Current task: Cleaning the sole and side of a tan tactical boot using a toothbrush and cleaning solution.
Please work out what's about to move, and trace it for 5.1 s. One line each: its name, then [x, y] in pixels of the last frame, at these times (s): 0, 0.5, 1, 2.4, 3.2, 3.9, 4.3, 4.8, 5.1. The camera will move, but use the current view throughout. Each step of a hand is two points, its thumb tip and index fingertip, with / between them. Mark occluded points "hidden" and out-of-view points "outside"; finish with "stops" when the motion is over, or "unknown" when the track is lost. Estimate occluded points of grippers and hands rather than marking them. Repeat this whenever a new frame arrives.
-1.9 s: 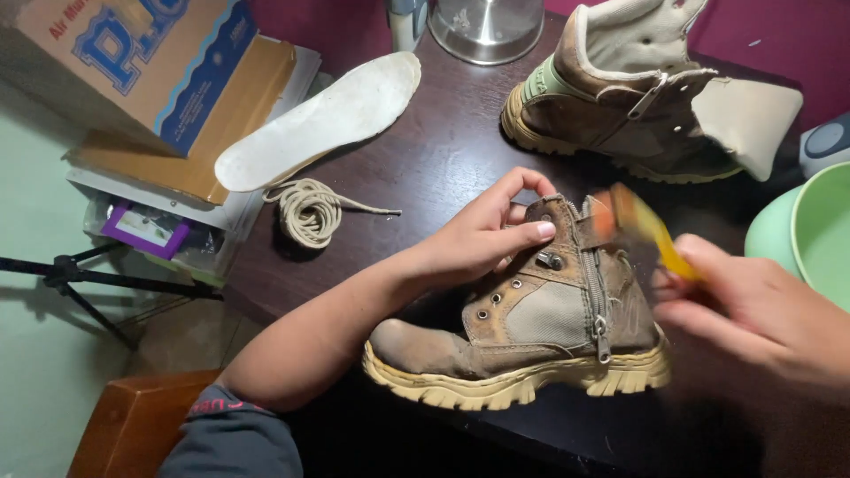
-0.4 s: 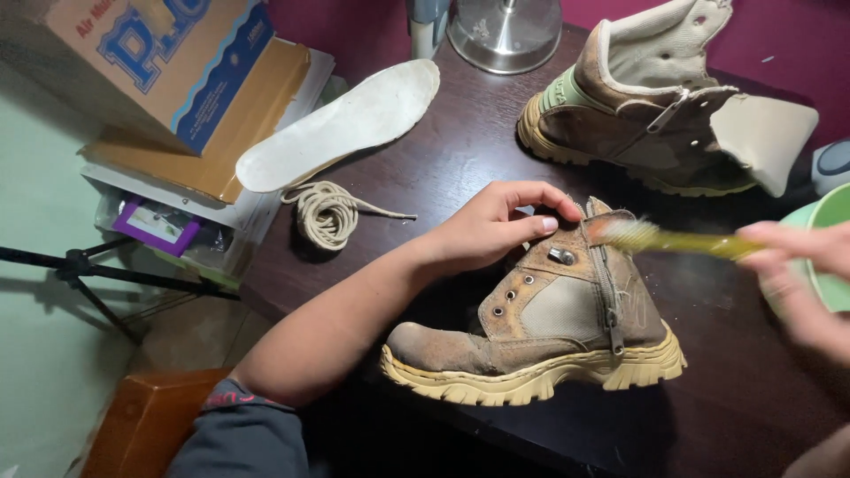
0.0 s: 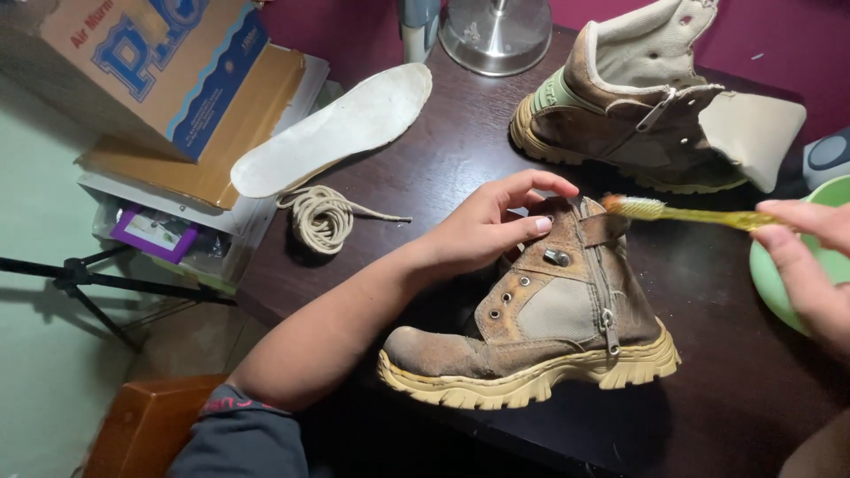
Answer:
tan tactical boot: [547, 316] [558, 307] [568, 312] [584, 299] stops
yellow toothbrush: [717, 218] [642, 254] [694, 240] [654, 263] [624, 287] [617, 282] [652, 272] [628, 270] [752, 267]
left hand: [547, 223]/[573, 200] [549, 309]/[594, 193] [514, 346]/[594, 200] [517, 333]/[588, 213] [518, 336]/[590, 209] [518, 333]/[587, 206] stops
right hand: [753, 236]/[746, 214] [677, 256]/[675, 234] [729, 253]/[728, 228] [694, 274]/[692, 255] [655, 287]/[659, 270] [660, 288]/[657, 267] [685, 277]/[684, 260] [664, 287]/[667, 270] [776, 287]/[780, 263]

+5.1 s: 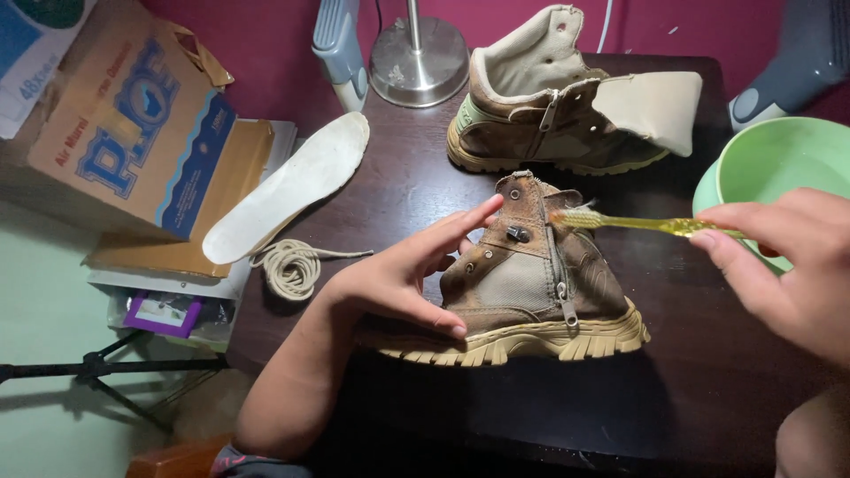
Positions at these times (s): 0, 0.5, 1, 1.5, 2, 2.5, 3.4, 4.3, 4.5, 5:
tan tactical boot: [513, 287] [527, 290] [522, 323] [528, 316] [520, 306] [515, 292] [520, 283] stops
yellow toothbrush: [667, 226] [670, 210] [713, 211] [660, 251] [625, 274] [617, 274] [606, 278] [601, 267] [722, 245] [702, 242]
left hand: [461, 333]/[494, 205] [489, 410]/[522, 290] [452, 385]/[504, 319] [529, 310]/[513, 323] [525, 320]/[494, 319] [551, 332]/[475, 274] [555, 330]/[489, 262] [556, 329]/[494, 252] [557, 326]/[502, 249] [546, 328]/[501, 237]
right hand: [690, 239]/[688, 216] [697, 218]/[704, 200] [766, 234]/[770, 218] [707, 246]/[709, 256] [642, 253]/[676, 285] [638, 273]/[650, 270] [643, 287]/[634, 273] [633, 278]/[629, 264] [744, 258]/[744, 246] [718, 253]/[721, 249]

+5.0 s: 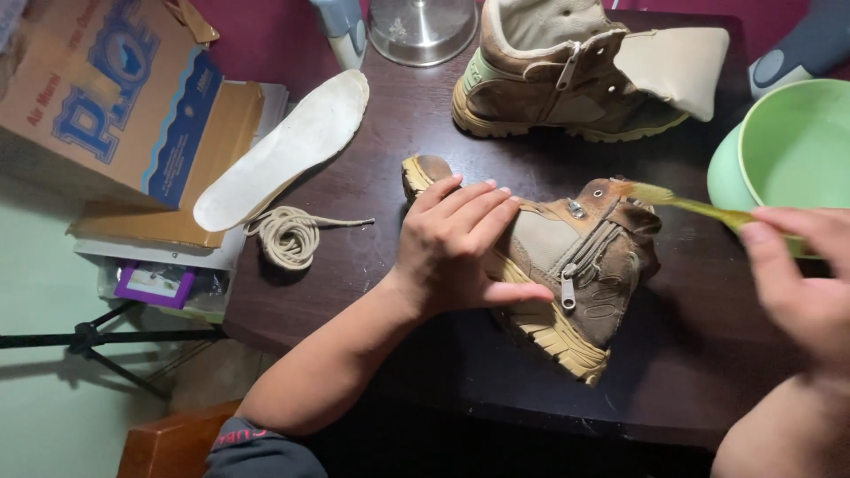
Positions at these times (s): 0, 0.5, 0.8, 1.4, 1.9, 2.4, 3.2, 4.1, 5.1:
tan tactical boot: [537, 255] [536, 254] [537, 252] [533, 253] [533, 253] [531, 238] [531, 204] [530, 200] [537, 205]
yellow toothbrush: [720, 214] [702, 228] [645, 251] [694, 222] [713, 212] [692, 211] [662, 226] [631, 253] [577, 257]
left hand: [558, 301]/[513, 207] [558, 309]/[511, 212] [555, 318]/[512, 212] [548, 326]/[510, 210] [543, 332]/[512, 211] [518, 292]/[454, 222] [530, 273]/[470, 212] [520, 273]/[468, 210] [520, 267]/[468, 212]
right hand: [736, 225]/[739, 221] [719, 252]/[709, 238] [683, 256]/[667, 243] [721, 235]/[713, 218] [735, 230]/[728, 215] [726, 236]/[712, 218] [695, 247]/[689, 230] [677, 292]/[648, 256] [615, 289]/[594, 259]

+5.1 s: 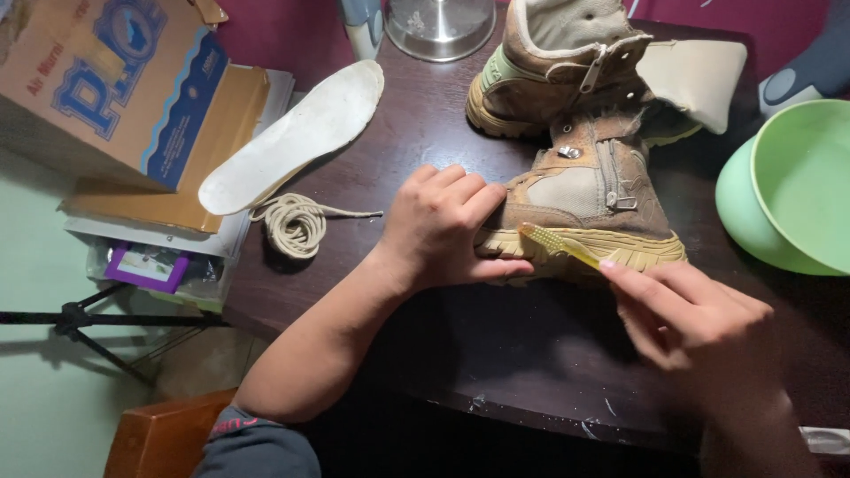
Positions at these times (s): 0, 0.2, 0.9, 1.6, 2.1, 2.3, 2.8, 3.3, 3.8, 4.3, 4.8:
tan tactical boot: [558, 206] [556, 205] [558, 207] [555, 208] [555, 207] [555, 208] [589, 202] [591, 205] [550, 218] [482, 287] [502, 265]
yellow toothbrush: [592, 260] [695, 267] [748, 262] [736, 263] [584, 268] [753, 270] [578, 272] [581, 262] [688, 259] [608, 294] [628, 262]
left hand: [537, 268]/[487, 209] [533, 270]/[484, 211] [534, 274]/[486, 212] [537, 275]/[486, 215] [536, 275]/[487, 214] [530, 277]/[483, 216] [531, 277]/[522, 207] [521, 269]/[526, 212] [477, 294]/[480, 245] [444, 377]/[500, 367] [510, 360]/[535, 204]
right hand: [628, 294]/[610, 263] [728, 302]/[709, 268] [779, 296]/[765, 269] [759, 297]/[747, 266] [627, 309]/[603, 275] [779, 305]/[763, 278] [630, 308]/[600, 279] [620, 296]/[597, 269] [733, 297]/[700, 265] [651, 313]/[614, 291] [670, 286]/[637, 253]

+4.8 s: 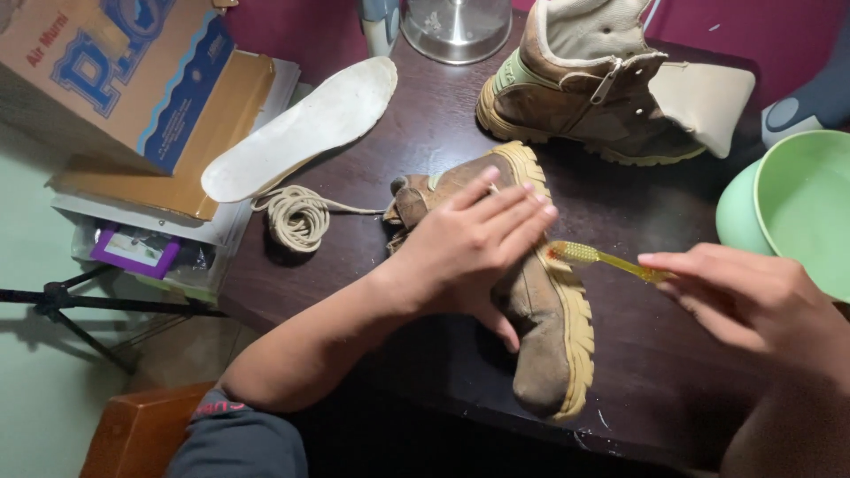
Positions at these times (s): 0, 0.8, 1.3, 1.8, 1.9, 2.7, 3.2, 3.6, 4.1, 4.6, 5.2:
tan tactical boot: [511, 266] [495, 239] [495, 238] [494, 237] [494, 237] [495, 233] [497, 232] [496, 231] [496, 231] [507, 247] [506, 268]
yellow toothbrush: [635, 270] [614, 253] [613, 276] [595, 288] [602, 231] [597, 357] [605, 348] [613, 255] [611, 258] [622, 294] [648, 207]
left hand: [513, 361]/[548, 208] [501, 326]/[546, 196] [500, 323]/[543, 197] [500, 321]/[541, 197] [500, 321]/[541, 196] [499, 323]/[543, 194] [498, 323]/[543, 194] [499, 324]/[544, 194] [524, 275]/[533, 180] [503, 314]/[539, 194] [509, 325]/[542, 215]
right hand: [674, 296]/[644, 262] [623, 271]/[612, 262] [629, 283]/[616, 277] [623, 290]/[597, 282] [624, 258]/[604, 239] [609, 357]/[564, 351] [631, 348]/[575, 341] [634, 261]/[613, 252] [639, 283]/[610, 273] [669, 310]/[626, 290] [666, 235]/[650, 212]

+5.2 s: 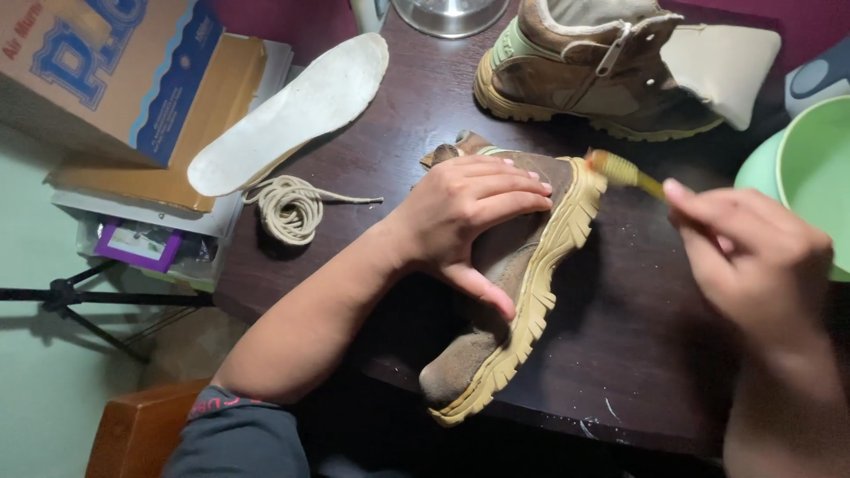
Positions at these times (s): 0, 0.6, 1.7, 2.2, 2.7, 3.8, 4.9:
tan tactical boot: [507, 263] [507, 262] [508, 264] [507, 264] [505, 263] [505, 263] [486, 273]
yellow toothbrush: [661, 191] [667, 189] [665, 198] [657, 222] [624, 268] [625, 247] [656, 194]
left hand: [512, 324]/[546, 206] [515, 313]/[546, 207] [515, 313]/[547, 208] [514, 313]/[545, 209] [512, 314]/[543, 209] [492, 323]/[545, 210] [508, 331]/[531, 303]
right hand: [682, 222]/[664, 198] [688, 223]/[665, 202] [679, 222]/[665, 198] [694, 244]/[664, 222] [655, 284]/[626, 256] [656, 281]/[629, 255] [663, 208]/[656, 179]

